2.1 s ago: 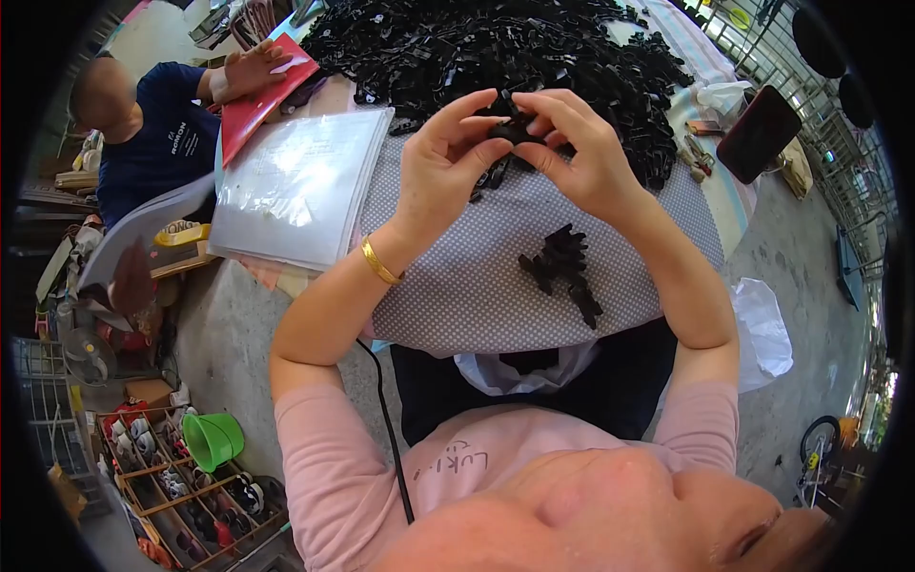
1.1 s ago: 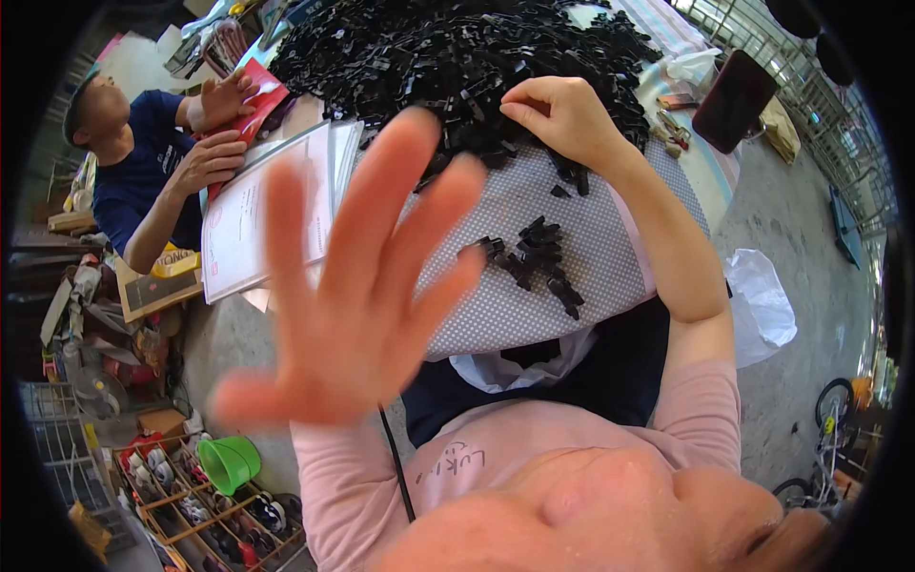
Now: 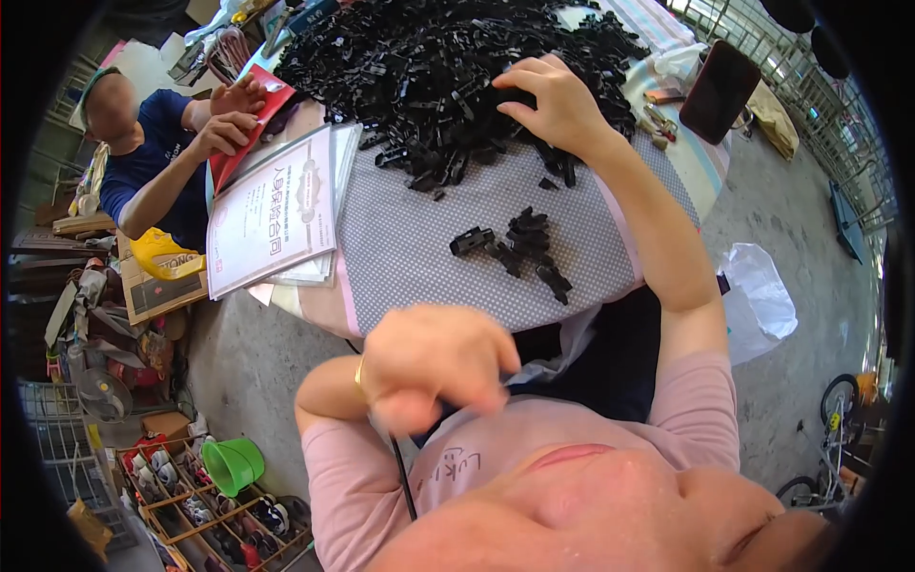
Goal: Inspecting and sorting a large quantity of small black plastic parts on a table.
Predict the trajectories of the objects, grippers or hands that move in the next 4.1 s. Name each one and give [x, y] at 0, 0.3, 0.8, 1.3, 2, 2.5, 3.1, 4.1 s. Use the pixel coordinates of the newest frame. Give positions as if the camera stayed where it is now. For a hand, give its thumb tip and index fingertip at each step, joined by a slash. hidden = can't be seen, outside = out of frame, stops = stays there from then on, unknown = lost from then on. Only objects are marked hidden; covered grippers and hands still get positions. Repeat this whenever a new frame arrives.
black plastic clip: hidden hidden hidden [495, 94] [462, 129] [463, 122] [467, 117] [567, 209]
left hand: [429, 433]/[493, 404] [480, 180]/[455, 165] [456, 174]/[457, 155] [493, 156]/[492, 145] [460, 144]/[460, 109] [459, 128]/[460, 101] [468, 136]/[459, 91] [458, 138]/[462, 128]
right hand: [506, 105]/[500, 84] [506, 117]/[498, 106] [498, 129]/[488, 120] [502, 86]/[496, 66] [470, 139]/[471, 119] [477, 133]/[471, 114] [490, 128]/[481, 105] [508, 143]/[491, 119]

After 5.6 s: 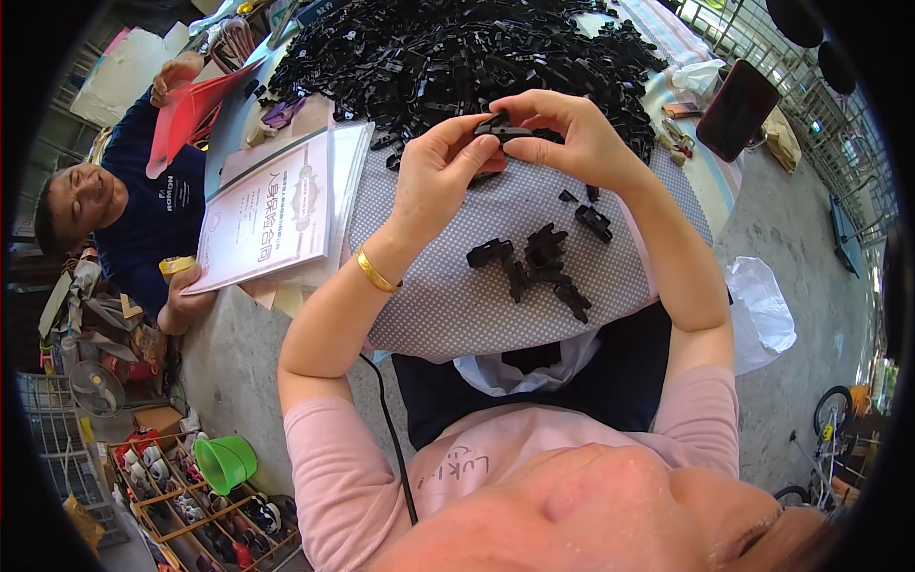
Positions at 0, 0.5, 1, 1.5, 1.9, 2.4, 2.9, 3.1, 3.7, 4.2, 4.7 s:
black plastic clip: [500, 129] [548, 223] [546, 239] [546, 239] [546, 239] [546, 239] [546, 239] [546, 239] [546, 239] hidden hidden
black plastic clip: hidden hidden [545, 122] [501, 128] [493, 131] [487, 129] [501, 129] [504, 132] [564, 228] stops
black plastic clip: hidden hidden hidden hidden hidden hidden hidden hidden hidden [524, 145] [505, 125]
left hand: [487, 138]/[492, 120] [536, 231]/[558, 206] [467, 145]/[447, 141] [486, 142]/[478, 134] [487, 142]/[483, 139] [486, 138]/[490, 125] [492, 143]/[494, 122] [501, 152]/[502, 127] [450, 139]/[452, 126] [510, 181]/[512, 154] [460, 118]/[476, 110]
right hand: [507, 152]/[495, 110] [571, 145]/[598, 148] [551, 137]/[536, 105] [510, 125]/[493, 101] [505, 138]/[485, 107] [509, 146]/[493, 125] [514, 149]/[501, 109] [523, 133]/[503, 107] [533, 147]/[529, 131] [527, 149]/[529, 138] [504, 145]/[502, 119]

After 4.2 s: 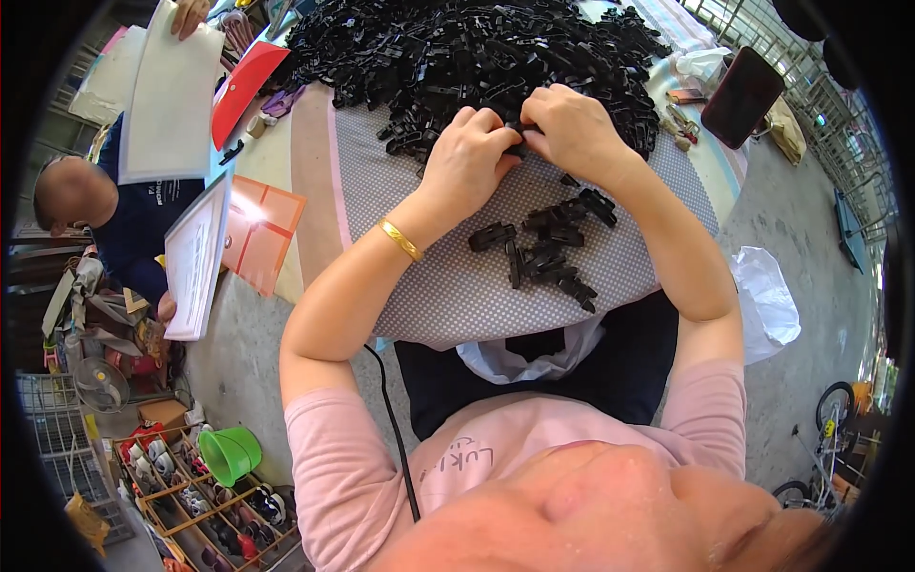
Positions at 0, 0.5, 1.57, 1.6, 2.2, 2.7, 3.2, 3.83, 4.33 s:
black plastic clip: [526, 130] [507, 109] [499, 117] [500, 116] [510, 119] [561, 215] [553, 224] stops
black plastic clip: hidden hidden hidden hidden hidden [544, 132] [523, 106] [488, 145] [488, 126]
left hand: [513, 165]/[514, 138] [461, 101]/[477, 93] [493, 132]/[488, 95] [494, 131]/[488, 90] [499, 134]/[475, 69] [545, 226]/[554, 205] [476, 165]/[473, 142] [449, 166]/[439, 155] [470, 111]/[477, 117]
right hand: [529, 133]/[531, 123] [506, 128]/[503, 102] [514, 129]/[502, 104] [515, 127]/[503, 102] [514, 145]/[499, 98] [551, 138]/[537, 121] [526, 118]/[507, 95] [511, 143]/[494, 127] [505, 135]/[489, 115]

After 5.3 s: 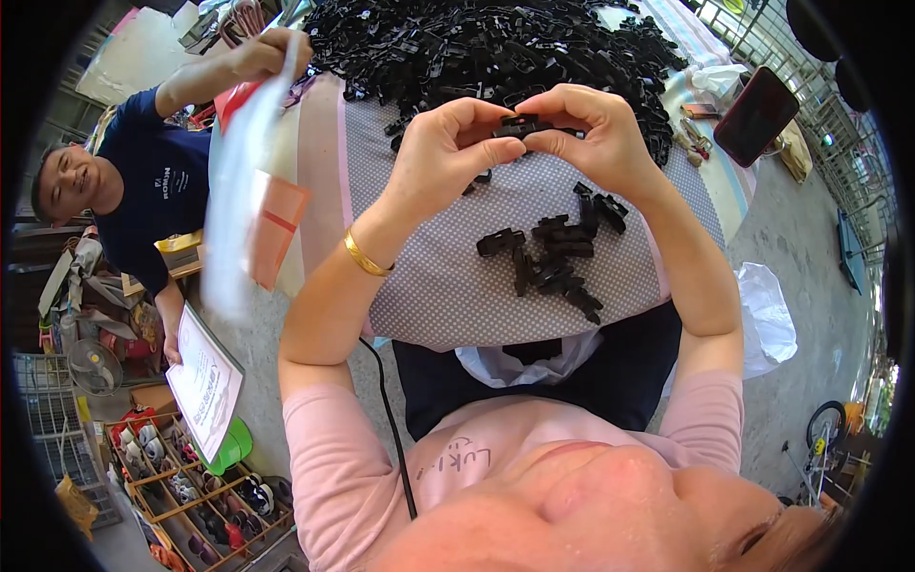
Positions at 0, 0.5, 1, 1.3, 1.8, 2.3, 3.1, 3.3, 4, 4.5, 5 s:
black plastic clip: [520, 127] [541, 298] stops
black plastic clip: hidden hidden [502, 152] [498, 144] [507, 125] [516, 127] [526, 210] stops
black plastic clip: hidden hidden hidden hidden hidden hidden [512, 161] [521, 161] [499, 128] [517, 130] [563, 237]
left hand: [512, 144]/[509, 125] [549, 224]/[552, 186] [432, 148]/[431, 134] [480, 111]/[487, 116] [484, 115]/[496, 108] [509, 144]/[508, 122] [479, 184]/[477, 166] [459, 135]/[448, 121] [479, 117]/[493, 111] [507, 145]/[504, 120] [544, 249]/[554, 216]
right hand: [529, 145]/[517, 109] [543, 150]/[536, 136] [529, 151]/[514, 138] [517, 146]/[498, 130] [523, 131]/[508, 113] [524, 145]/[513, 105] [519, 165]/[515, 149] [532, 165]/[529, 147] [519, 138]/[506, 116] [519, 156]/[511, 112] [573, 133]/[552, 119]

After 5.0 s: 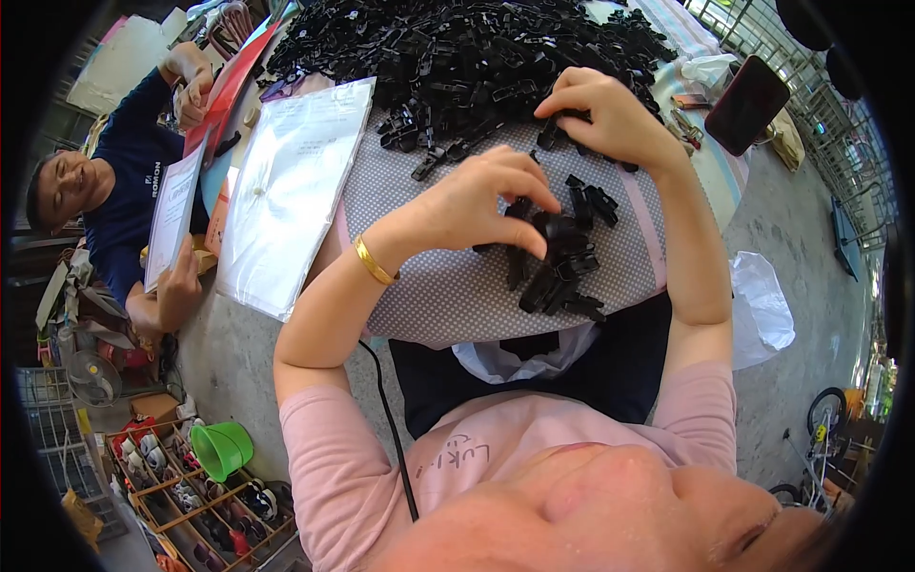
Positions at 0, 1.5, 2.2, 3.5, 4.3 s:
black plastic clip: [550, 132] [502, 123] [552, 191] hidden hidden
left hand: [539, 241]/[548, 208] [487, 127]/[489, 93] [530, 211]/[542, 176] [471, 139]/[490, 122] [440, 99]/[436, 82]
right hand: [564, 125]/[543, 112] [501, 148]/[506, 106] [558, 77]/[539, 80] [533, 155]/[519, 140] [530, 162]/[514, 141]

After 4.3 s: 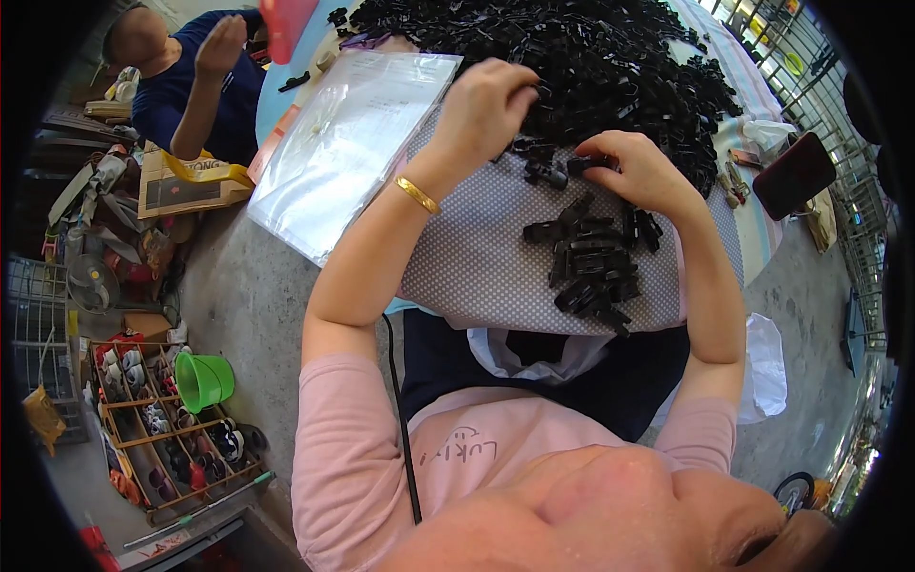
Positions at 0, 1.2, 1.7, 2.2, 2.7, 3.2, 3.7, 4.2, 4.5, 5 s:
black plastic clip: [586, 164] [584, 163] [586, 167] [583, 154] [570, 200] [580, 129] [588, 114] [578, 130] [575, 129] [577, 120]
left hand: [527, 93]/[527, 76] [581, 95]/[572, 76] [546, 157]/[550, 129] [526, 160]/[550, 139] [539, 148]/[546, 134] [557, 119]/[568, 112] [550, 133]/[547, 112] [567, 129]/[573, 115] [565, 125]/[575, 106] [563, 118]/[570, 84]
right hand: [592, 174]/[581, 151] [589, 174]/[578, 153] [593, 174]/[583, 157] [583, 162]/[580, 148] [581, 204]/[572, 189] [585, 133]/[581, 119] [596, 129]/[594, 112] [587, 139]/[576, 116] [589, 137]/[583, 113] [592, 131]/[589, 109]

